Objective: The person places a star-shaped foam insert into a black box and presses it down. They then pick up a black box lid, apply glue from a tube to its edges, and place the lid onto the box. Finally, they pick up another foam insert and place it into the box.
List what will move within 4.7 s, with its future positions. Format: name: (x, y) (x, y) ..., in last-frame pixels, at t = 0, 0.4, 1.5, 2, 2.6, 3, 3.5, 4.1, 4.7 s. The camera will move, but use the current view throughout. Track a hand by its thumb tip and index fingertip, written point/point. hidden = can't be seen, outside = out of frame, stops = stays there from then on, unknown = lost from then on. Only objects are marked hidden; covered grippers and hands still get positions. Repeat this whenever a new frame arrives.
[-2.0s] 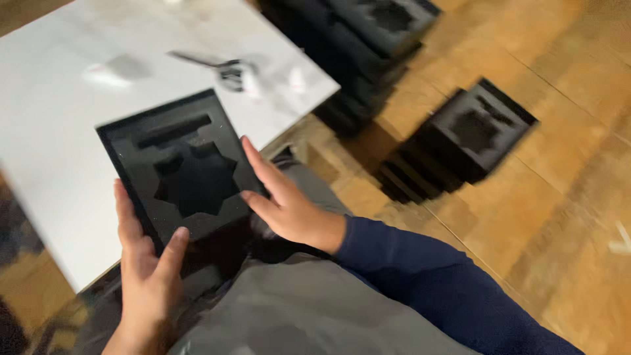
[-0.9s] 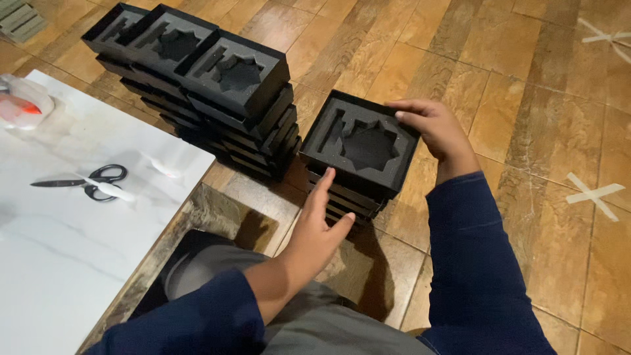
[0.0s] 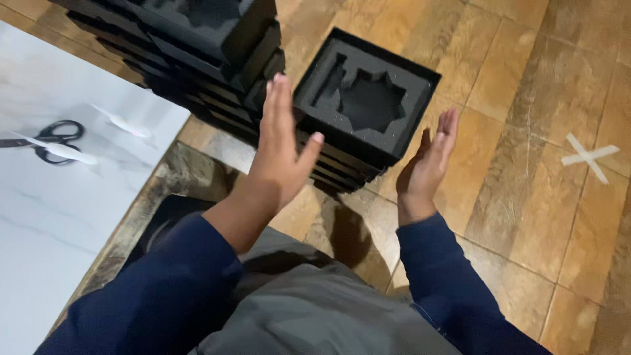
black box with star-cutout foam insert: (367, 97) (365, 95) (299, 51) (294, 44) (222, 19) outside (146, 4) hidden hidden
stack of black boxes with foam inserts: (345, 168) (328, 152) (276, 108) (272, 102) (213, 75) (179, 59) (164, 85) hidden hidden
left hand: (319, 139)/(293, 86) (366, 206)/(383, 153) (317, 163)/(325, 104) (310, 151)/(316, 99) (274, 128)/(259, 71) (239, 104)/(204, 47) (242, 206)/(243, 185) outside outside
right hand: (439, 140)/(455, 118) (374, 169)/(362, 157) (323, 151)/(335, 132) (335, 160)/(337, 143) (290, 118)/(289, 113) (275, 103)/(275, 107) (292, 146)/(274, 152) outside outside

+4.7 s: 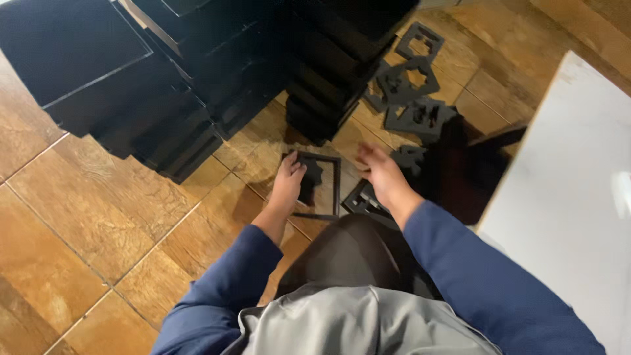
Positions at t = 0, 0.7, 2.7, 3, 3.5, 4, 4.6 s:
stack of empty black boxes: (330, 84) (343, 90) (251, 195) stops
empty black box: (360, 15) (372, 18) (214, 150) (208, 146) stops
thin square foam frame with scrap: (314, 185) (314, 185) (314, 185) (270, 251) (272, 246) (300, 225) (327, 182)
left hand: (305, 170)/(295, 157) (317, 132)/(297, 120) (253, 250)/(250, 245) (260, 268)/(250, 255) (273, 262)/(262, 245) (300, 241)/(290, 213) (186, 241)/(170, 238)
right hand: (361, 151)/(363, 145) (363, 101)/(368, 103) (285, 196)/(280, 194) (290, 216)/(288, 217) (289, 249)/(282, 235) (312, 221)/(314, 216) (298, 120)/(287, 108)

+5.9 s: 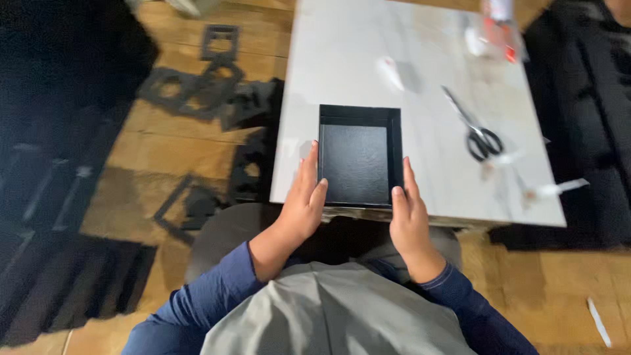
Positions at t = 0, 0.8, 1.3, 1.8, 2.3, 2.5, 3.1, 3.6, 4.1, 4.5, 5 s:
empty black box: (359, 158) (370, 172) (375, 172) stops
white glue tube with long nozzle: (501, 162) (510, 164) (457, 160) (395, 134) (385, 126) (383, 126) (381, 124) (380, 129) (384, 147) (384, 165) (386, 173)
left hand: (326, 187)/(316, 151) (352, 177)/(338, 148) (344, 182)/(334, 144) (342, 181)/(338, 151) stops
right hand: (401, 192)/(407, 160) (490, 175)/(525, 169) (449, 172)/(456, 156) (390, 145)/(394, 136) (381, 137)/(383, 131) (379, 136)/(380, 130) (377, 135)/(378, 130) (377, 139)/(377, 132) (382, 158)/(379, 148) (382, 177)/(378, 168) (382, 186)/(378, 178)

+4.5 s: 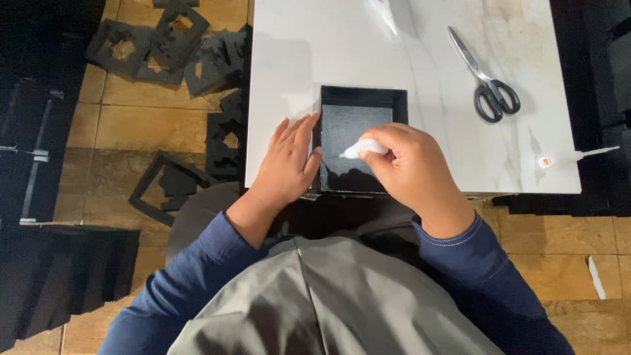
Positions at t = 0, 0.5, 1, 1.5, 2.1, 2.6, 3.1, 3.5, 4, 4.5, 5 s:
white glue tube with long nozzle: (367, 148) (369, 158) (377, 154) (374, 94) (384, 96) (428, 96) (422, 94) (417, 91) (422, 122) (426, 146) (429, 128)
right hand: (368, 155)/(362, 145) (368, 166)/(362, 158) (377, 162)/(372, 150) (374, 99)/(375, 94) (383, 103)/(388, 92) (425, 104)/(430, 97) (426, 105)/(427, 96) (428, 105)/(428, 104) (430, 132)/(429, 124) (435, 157)/(437, 159) (437, 137)/(437, 136)

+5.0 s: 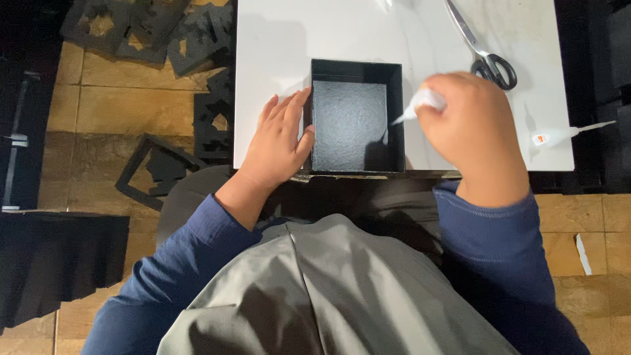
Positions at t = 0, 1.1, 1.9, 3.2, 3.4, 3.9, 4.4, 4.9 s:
empty black box: (357, 116) (362, 131) (367, 142) stops
white glue tube with long nozzle: (425, 101) (458, 109) (392, 111) (436, 102) (453, 113) (424, 93) (428, 94) (451, 115)
left hand: (311, 133)/(308, 94) (311, 154)/(305, 123) (319, 181)/(313, 133) (319, 177)/(324, 141) stops
right hand: (433, 110)/(433, 109) (455, 117)/(466, 105) (391, 113)/(391, 109) (442, 113)/(436, 106) (460, 124)/(452, 117) (429, 101)/(426, 98) (435, 103)/(431, 100) (461, 124)/(453, 124)

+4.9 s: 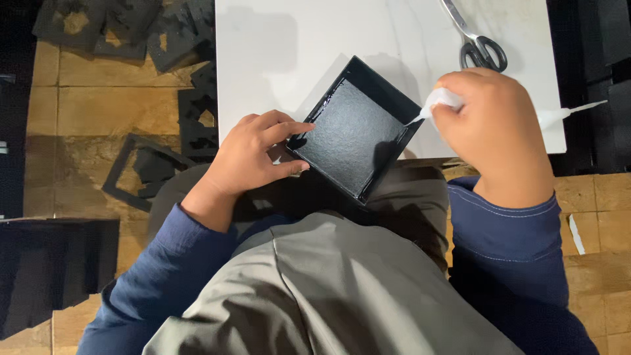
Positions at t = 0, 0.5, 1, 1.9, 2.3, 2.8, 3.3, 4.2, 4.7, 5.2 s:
empty black box: (357, 130) (333, 114) (333, 115) (331, 114) (330, 114) (331, 114) (366, 95) (412, 85) stops
white glue tube with long nozzle: (442, 100) (468, 77) (382, 68) (497, 86) (490, 92) (488, 93) (489, 90) (489, 90) hidden hidden
dark foam insert with star cutout: (199, 119) (199, 119) (199, 119) (199, 119) (199, 119) (199, 119) (199, 119) (199, 119) (192, 115) (169, 119)
left hand: (309, 170)/(311, 133) (303, 184)/(294, 128) (306, 170)/(288, 96) (294, 152)/(274, 90) (299, 164)/(274, 89) (300, 180)/(269, 83) (336, 158)/(325, 78) (136, 98)/(113, 86) (201, 120)/(188, 105) (160, 145)/(152, 147)
right hand: (453, 109)/(444, 110) (465, 87)/(472, 76) (391, 80)/(388, 74) (485, 98)/(502, 94) (473, 107)/(491, 107) (472, 114)/(503, 103) (414, 132)/(418, 109) (198, 121)/(182, 112) (191, 103)/(195, 90) (201, 104)/(207, 97)

